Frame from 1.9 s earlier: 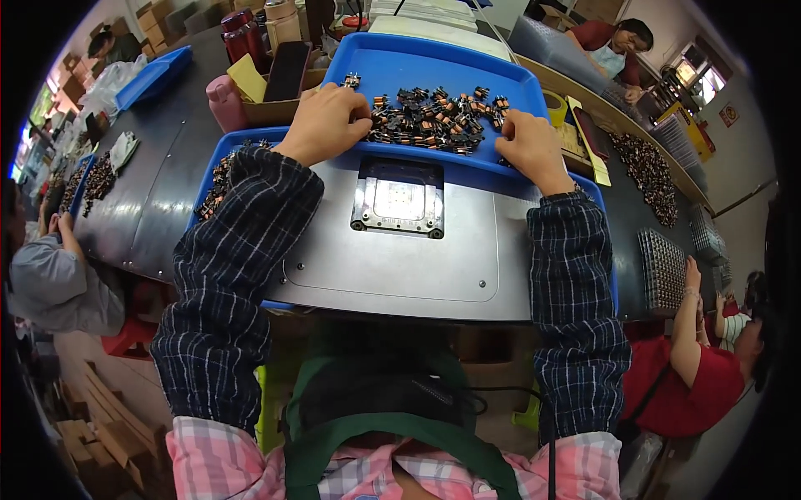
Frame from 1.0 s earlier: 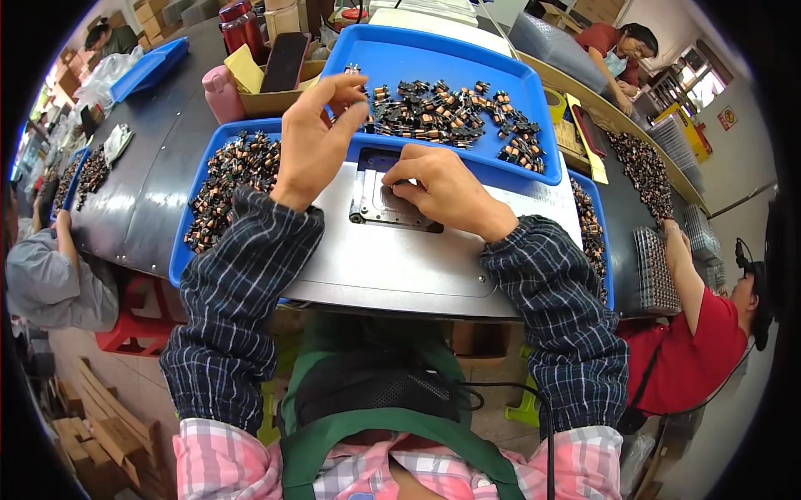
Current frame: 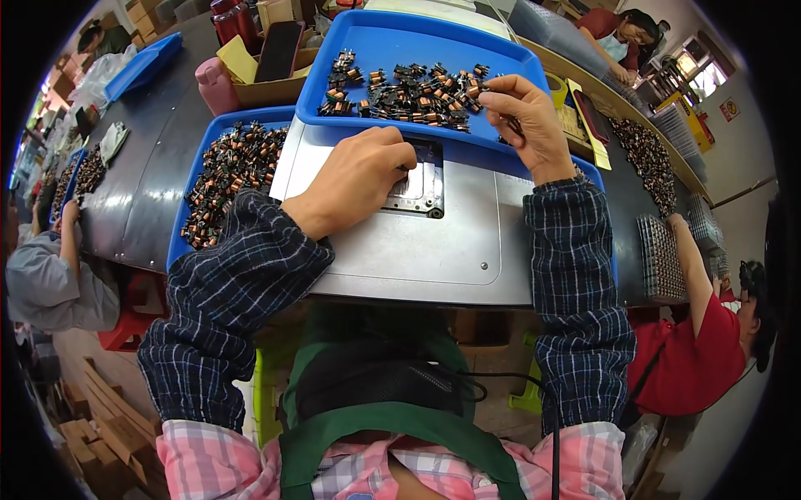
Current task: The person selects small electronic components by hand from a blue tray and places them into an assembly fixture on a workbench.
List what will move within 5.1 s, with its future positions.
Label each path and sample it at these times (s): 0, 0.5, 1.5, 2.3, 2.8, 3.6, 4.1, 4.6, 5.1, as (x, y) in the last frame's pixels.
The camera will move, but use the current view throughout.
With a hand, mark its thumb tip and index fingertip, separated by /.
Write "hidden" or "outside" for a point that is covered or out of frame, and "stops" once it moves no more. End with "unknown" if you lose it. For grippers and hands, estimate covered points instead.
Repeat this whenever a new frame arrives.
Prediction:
small black and copper coil component: (481, 95) (408, 155) (430, 115) hidden hidden hidden hidden hidden hidden
small black and copper coil component: hidden hidden (345, 104) (374, 152) (394, 173) (397, 163) hidden hidden hidden
small black and copper coil component: hidden hidden hidden (505, 119) (429, 136) (416, 142) (397, 171) hidden hidden
left hand: (398, 170)/(406, 163) (261, 150)/(258, 140) (337, 105)/(335, 98) (364, 162)/(381, 140) (381, 175)/(400, 163) (382, 165)/(400, 151) (310, 116)/(308, 106) (349, 95)/(343, 84) (357, 94)/(355, 80)
right hand: (479, 97)/(476, 88) (414, 156)/(401, 144) (437, 112)/(427, 112) (501, 132)/(507, 122) (439, 134)/(430, 118) (421, 151)/(415, 131) (405, 174)/(396, 159) (516, 78)/(503, 72) (497, 135)/(497, 120)

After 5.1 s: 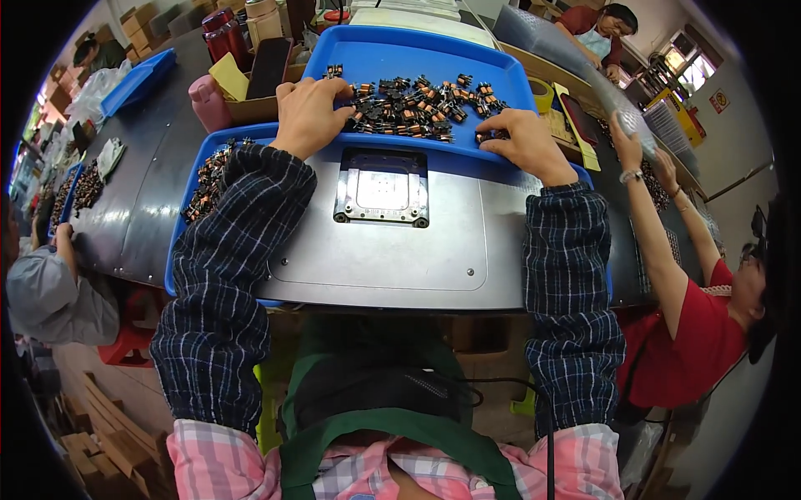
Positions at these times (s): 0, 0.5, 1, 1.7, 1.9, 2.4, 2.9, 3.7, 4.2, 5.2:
small black and copper coil component: (347, 100) (347, 91) (361, 106) (391, 176) (391, 183) (274, 154) hidden hidden hidden hidden
small black and copper coil component: (482, 137) (397, 158) (385, 177) hidden hidden hidden hidden hidden hidden hidden
small black and copper coil component: hidden hidden hidden hidden hidden hidden (501, 119) (382, 178) hidden hidden
small black and copper coil component: hidden hidden hidden hidden hidden hidden hidden (361, 122) (373, 159) (261, 154)
small black and copper coil component: hidden hidden hidden hidden hidden hidden hidden hidden (510, 129) (391, 176)
left hand: (347, 108)/(345, 94) (348, 96)/(348, 88) (360, 113)/(364, 98) (388, 178)/(394, 173) (387, 183)/(395, 178) (276, 160)/(279, 146) (344, 122)/(338, 119) (349, 121)/(364, 104) (369, 166)/(376, 149) (265, 158)/(261, 141)
right hand: (485, 143)/(484, 128) (405, 161)/(401, 151) (391, 181)/(387, 172) (579, 151)/(584, 147) (575, 175)/(581, 170) (494, 132)/(502, 123) (501, 126)/(508, 117) (390, 179)/(384, 167) (508, 125)/(511, 117) (397, 177)/(391, 164)

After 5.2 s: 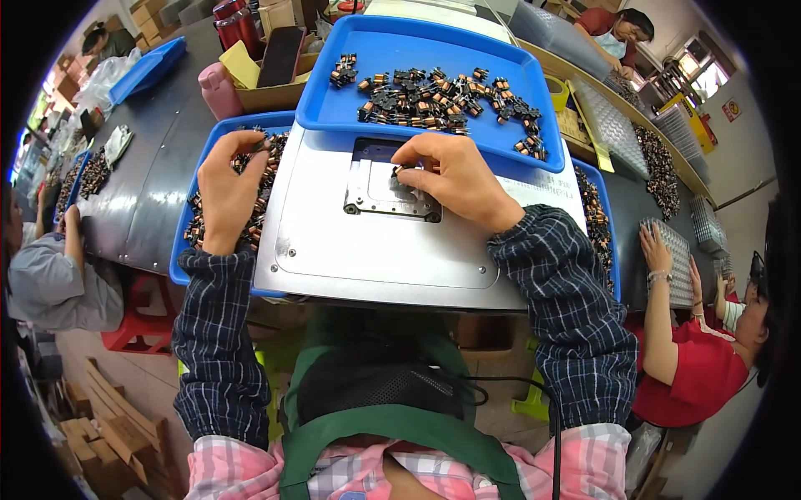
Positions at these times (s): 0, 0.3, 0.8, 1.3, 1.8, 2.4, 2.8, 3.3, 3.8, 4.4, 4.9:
small black and copper coil component: hidden hidden hidden (370, 105) (394, 173) (393, 168) (261, 183) hidden hidden hidden hidden
small black and copper coil component: hidden hidden hidden (500, 103) (480, 95) (410, 147) (392, 174) (395, 170) hidden hidden hidden
small black and copper coil component: hidden hidden hidden hidden hidden hidden hidden (349, 71) (362, 87) (398, 178) (284, 139)
small black and copper coil component: hidden hidden hidden hidden hidden hidden hidden hidden (481, 102) (478, 93) (395, 172)
left hand: (269, 151)/(265, 134) (330, 119)/(329, 98) (377, 115)/(368, 103) (361, 112)/(372, 95) (391, 177)/(396, 167) (390, 173)/(395, 159) (259, 186)/(258, 173) (331, 80)/(343, 67) (354, 97)/(368, 75) (392, 181)/(403, 171) (284, 148)/(289, 124)
right hand: (404, 174)/(399, 160) (397, 174)/(391, 165) (411, 144)/(406, 138) (493, 109)/(508, 105) (494, 84)/(477, 78) (417, 154)/(409, 134) (396, 179)/(387, 162) (398, 169)/(390, 155) (478, 108)/(486, 99) (479, 100)/(477, 89) (411, 169)/(399, 158)

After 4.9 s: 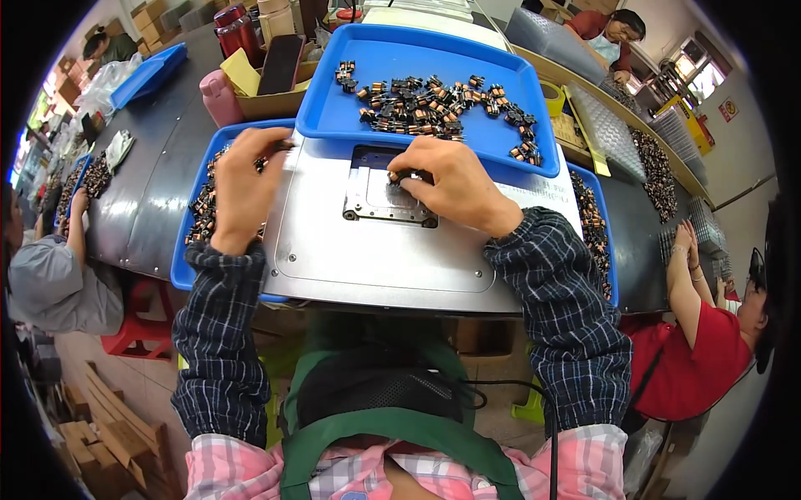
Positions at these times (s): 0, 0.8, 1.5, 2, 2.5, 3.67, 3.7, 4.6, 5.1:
small black and copper coil component: hidden hidden hidden (370, 118) (396, 179) (266, 153) (266, 153) hidden hidden
left hand: (285, 154)/(291, 131) (378, 124)/(368, 118) (376, 121)/(367, 116) (364, 127)/(370, 113) (393, 183)/(400, 175) (263, 154)/(266, 142) (271, 150)/(275, 138) (361, 127)/(353, 121) (345, 119)/(356, 95)
right hand: (409, 174)/(398, 164) (395, 183)/(388, 172) (402, 176)/(393, 164) (514, 142)/(516, 136) (498, 142)/(514, 137) (404, 181)/(395, 169) (402, 182)/(394, 171) (572, 155)/(573, 148) (592, 234)/(598, 230)

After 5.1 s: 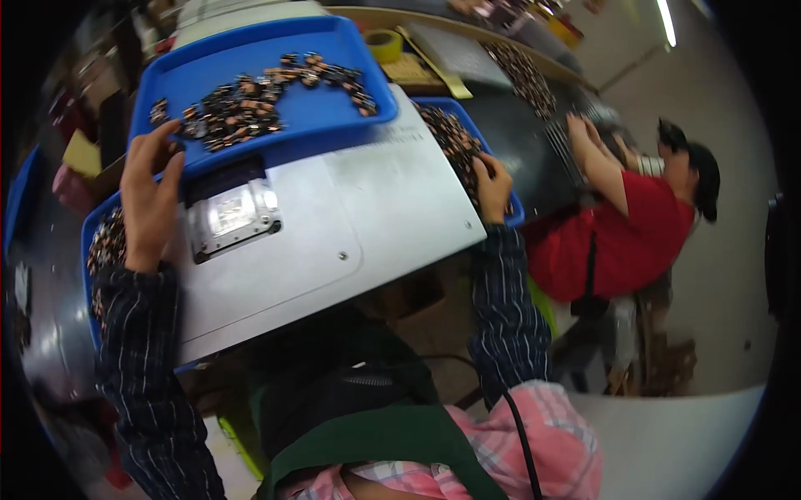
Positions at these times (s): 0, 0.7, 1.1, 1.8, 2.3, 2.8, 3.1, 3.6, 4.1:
small black and copper coil component: (175, 144) (197, 175) (239, 201) hidden hidden hidden hidden hidden hidden
small black and copper coil component: hidden (337, 82) (253, 127) (235, 187) (231, 194) hidden hidden hidden hidden
small black and copper coil component: hidden hidden hidden hidden hidden (184, 130) (182, 129) (188, 133) (151, 115)
left hand: (173, 157)/(174, 129) (201, 184)/(200, 162) (236, 209)/(239, 194) (126, 264)/(121, 251) (157, 127)/(174, 92) (189, 136)/(188, 123) (172, 136)/(177, 119) (188, 143)/(183, 125) (146, 120)/(152, 104)
right hand: (472, 157)/(477, 151) (334, 100)/(338, 79) (263, 120)/(247, 104) (245, 184)/(224, 179) (242, 190)/(225, 185) (338, 68)/(341, 66) (341, 88)/(348, 73) (361, 100)/(357, 80) (354, 100)/(350, 81)

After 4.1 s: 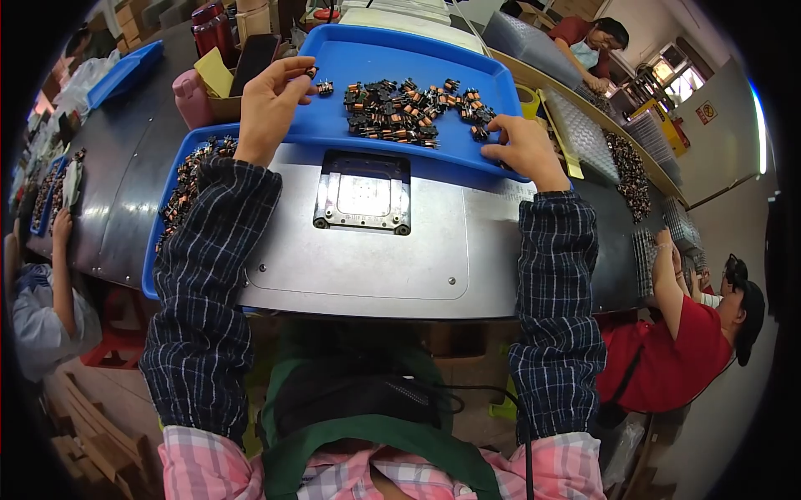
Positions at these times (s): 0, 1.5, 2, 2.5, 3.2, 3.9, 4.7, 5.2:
small black and copper coil component: (310, 72) (369, 183) (328, 153) hidden hidden hidden hidden hidden
small black and copper coil component: (483, 134) (450, 115) (377, 176) (368, 184) hidden hidden hidden hidden
small black and copper coil component: (324, 87) (324, 87) (324, 87) (324, 87) (334, 74) (364, 183) (326, 157) hidden
small black and copper coil component: hidden hidden hidden hidden hidden (443, 108) (380, 170) (363, 185)
left hand: (305, 75)/(314, 63) (367, 189)/(373, 180) (321, 160)/(327, 146) (301, 106)/(305, 88) (328, 80)/(339, 65) (367, 189)/(373, 181) (321, 164)/(325, 151) (321, 116)/(331, 97)
right hand: (492, 146)/(494, 127) (462, 116)/(455, 104) (385, 181)/(377, 163) (374, 187)/(367, 176) (439, 103)/(432, 95) (453, 97)/(436, 90) (386, 175)/(378, 160) (371, 188)/(365, 178)

